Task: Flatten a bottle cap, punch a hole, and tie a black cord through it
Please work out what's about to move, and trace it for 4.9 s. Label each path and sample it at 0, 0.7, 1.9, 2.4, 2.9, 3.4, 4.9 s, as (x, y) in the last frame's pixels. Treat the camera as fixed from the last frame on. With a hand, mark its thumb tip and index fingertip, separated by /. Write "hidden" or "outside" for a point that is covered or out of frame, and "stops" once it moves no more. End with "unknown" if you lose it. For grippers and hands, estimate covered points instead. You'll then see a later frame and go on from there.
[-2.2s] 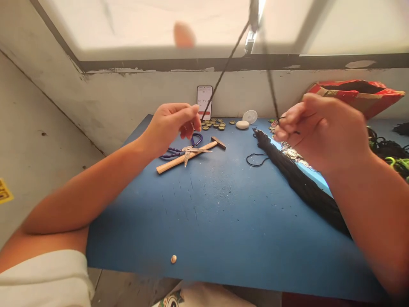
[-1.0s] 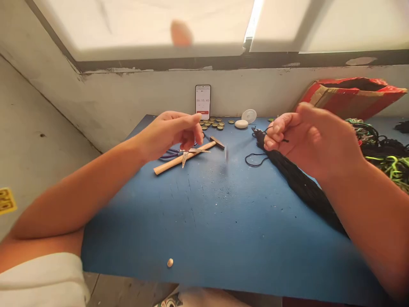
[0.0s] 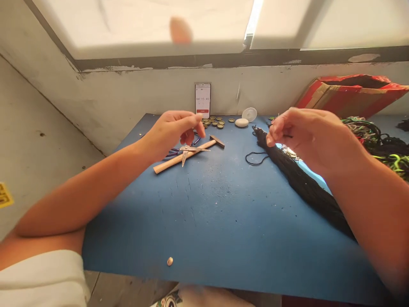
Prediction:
flattened bottle cap on black cord: (238, 92) (225, 197) (226, 131) (224, 131) (225, 125) (223, 129) (224, 132)
left hand: (205, 113)/(200, 136) (202, 115)/(199, 132) (170, 107)/(168, 118) (169, 110)/(172, 122) (152, 102)/(162, 116) (148, 100)/(156, 116) (152, 105)/(158, 120)
right hand: (291, 107)/(288, 133) (284, 117)/(279, 139) (287, 117)/(278, 123) (292, 111)/(286, 126) (298, 111)/(287, 114) (296, 114)/(288, 116) (295, 117)/(288, 120)

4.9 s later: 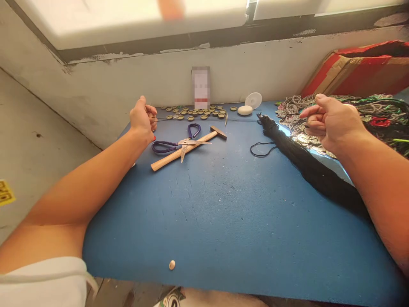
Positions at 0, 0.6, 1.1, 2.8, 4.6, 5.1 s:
flattened bottle cap on black cord: (226, 120) (224, 120) (227, 120) (227, 123) (226, 141) (229, 190)
left hand: (143, 94)/(151, 110) (145, 96)/(155, 113) (144, 97)/(154, 113) (145, 99)/(154, 113) (176, 98)/(179, 107) (223, 168)/(245, 142)
right hand: (311, 96)/(301, 102) (307, 98)/(299, 103) (306, 100)/(299, 104) (305, 101)/(302, 104) (296, 98)/(281, 106) (233, 155)/(223, 135)

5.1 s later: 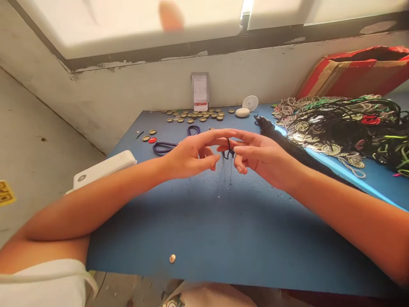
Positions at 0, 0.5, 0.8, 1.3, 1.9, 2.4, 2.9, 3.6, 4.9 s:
flattened bottle cap on black cord: (226, 184) (229, 142) hidden hidden hidden hidden hidden hidden hidden
small wooden-handled hammer: (187, 149) (187, 149) (187, 149) (187, 149) (191, 146) (209, 150) (229, 134) (236, 137) (233, 142)
blue-handled scissors: (179, 145) (179, 145) (179, 145) (181, 145) (175, 137) stops
left hand: (220, 163)/(240, 138) (186, 117)/(192, 119) (171, 126)/(169, 127) (170, 151)/(184, 143) (192, 153)/(191, 149) (214, 137)/(207, 134) (220, 135)/(218, 130) (164, 125)/(169, 119) (199, 149)/(203, 150)
right hand: (229, 150)/(220, 134) (286, 92)/(284, 90) unknown

